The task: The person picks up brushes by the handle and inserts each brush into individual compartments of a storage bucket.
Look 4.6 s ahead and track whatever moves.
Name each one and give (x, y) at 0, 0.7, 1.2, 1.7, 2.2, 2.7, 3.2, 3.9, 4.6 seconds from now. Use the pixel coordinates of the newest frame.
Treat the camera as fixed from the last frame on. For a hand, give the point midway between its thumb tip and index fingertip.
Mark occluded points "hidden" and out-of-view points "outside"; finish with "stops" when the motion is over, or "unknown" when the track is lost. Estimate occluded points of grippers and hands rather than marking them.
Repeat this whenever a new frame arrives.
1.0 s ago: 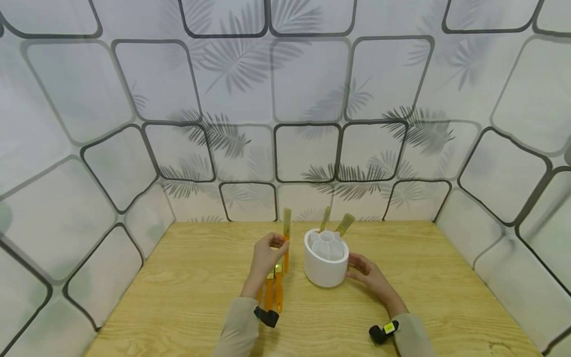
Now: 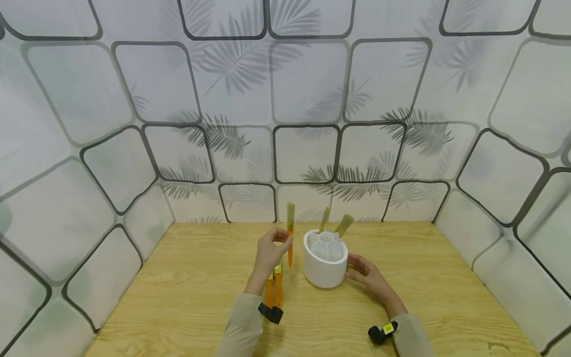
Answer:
orange-handled paint brush: (290, 233) (294, 227) (296, 223) (298, 218) (302, 215) (305, 213) (308, 216) (310, 219) (309, 221)
left hand: (291, 236) (294, 231) (296, 228) (298, 223) (301, 220) (305, 218) (307, 219) (309, 224) (309, 226)

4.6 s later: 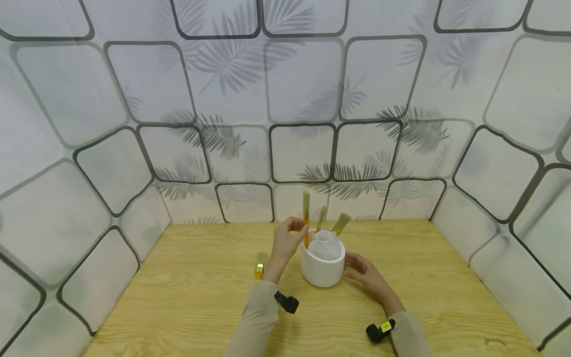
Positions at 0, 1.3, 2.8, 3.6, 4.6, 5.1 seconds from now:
left hand: (306, 225) (308, 228) (288, 238) (276, 245) (268, 251) (264, 254)

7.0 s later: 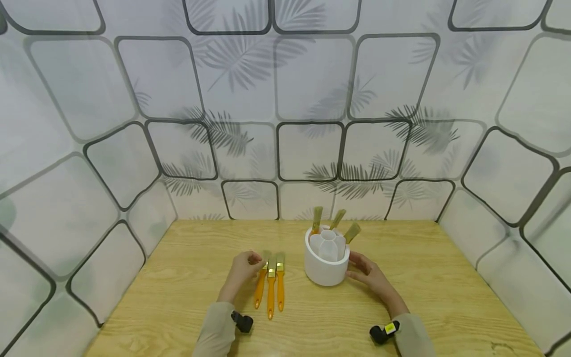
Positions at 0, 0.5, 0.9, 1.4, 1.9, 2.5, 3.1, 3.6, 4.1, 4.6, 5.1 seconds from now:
left hand: (263, 262) (263, 264) (262, 266) (262, 269) (262, 272) (262, 274) (262, 274) (261, 276) (260, 278) (258, 272) (259, 269)

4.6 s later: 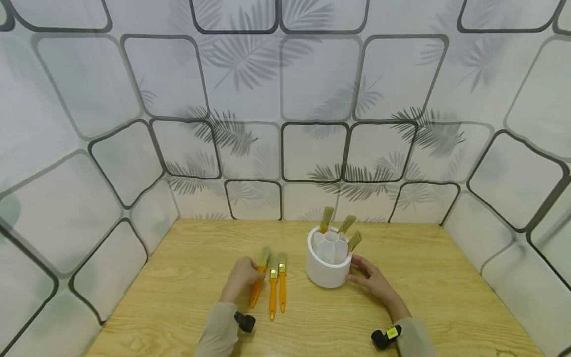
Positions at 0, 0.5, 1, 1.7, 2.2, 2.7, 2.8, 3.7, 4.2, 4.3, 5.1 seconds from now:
orange-handled paint brush: (260, 276) (261, 273) (263, 266) (267, 262) (271, 260) (276, 256) (277, 254) (283, 248) (286, 245) (288, 244) (294, 235)
left hand: (260, 273) (261, 270) (263, 262) (268, 258) (270, 258) (276, 254) (277, 253) (282, 248) (287, 245) (288, 243) (295, 234)

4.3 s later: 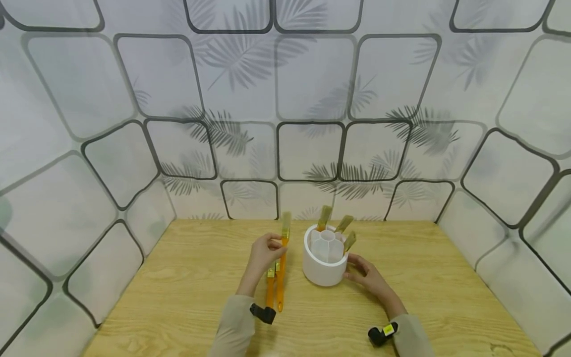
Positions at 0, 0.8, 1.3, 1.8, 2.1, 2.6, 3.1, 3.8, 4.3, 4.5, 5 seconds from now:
orange-handled paint brush: (285, 243) (291, 234) (294, 230) (297, 227) (297, 224) (298, 220) (301, 216) (305, 213) (308, 216) (310, 217) (311, 220)
left hand: (284, 243) (291, 234) (294, 230) (296, 227) (297, 224) (298, 220) (300, 218) (305, 215) (307, 217) (309, 218) (310, 221)

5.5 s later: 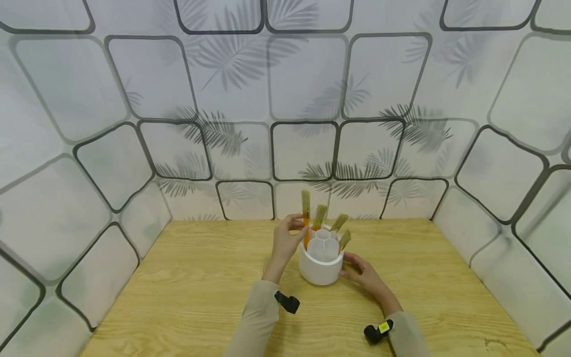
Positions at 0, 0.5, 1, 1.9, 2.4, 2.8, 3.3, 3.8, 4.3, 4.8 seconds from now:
left hand: (306, 222) (306, 222) (300, 222) (295, 226) (291, 230) (287, 233) (283, 237) (277, 239) (272, 242) (268, 246)

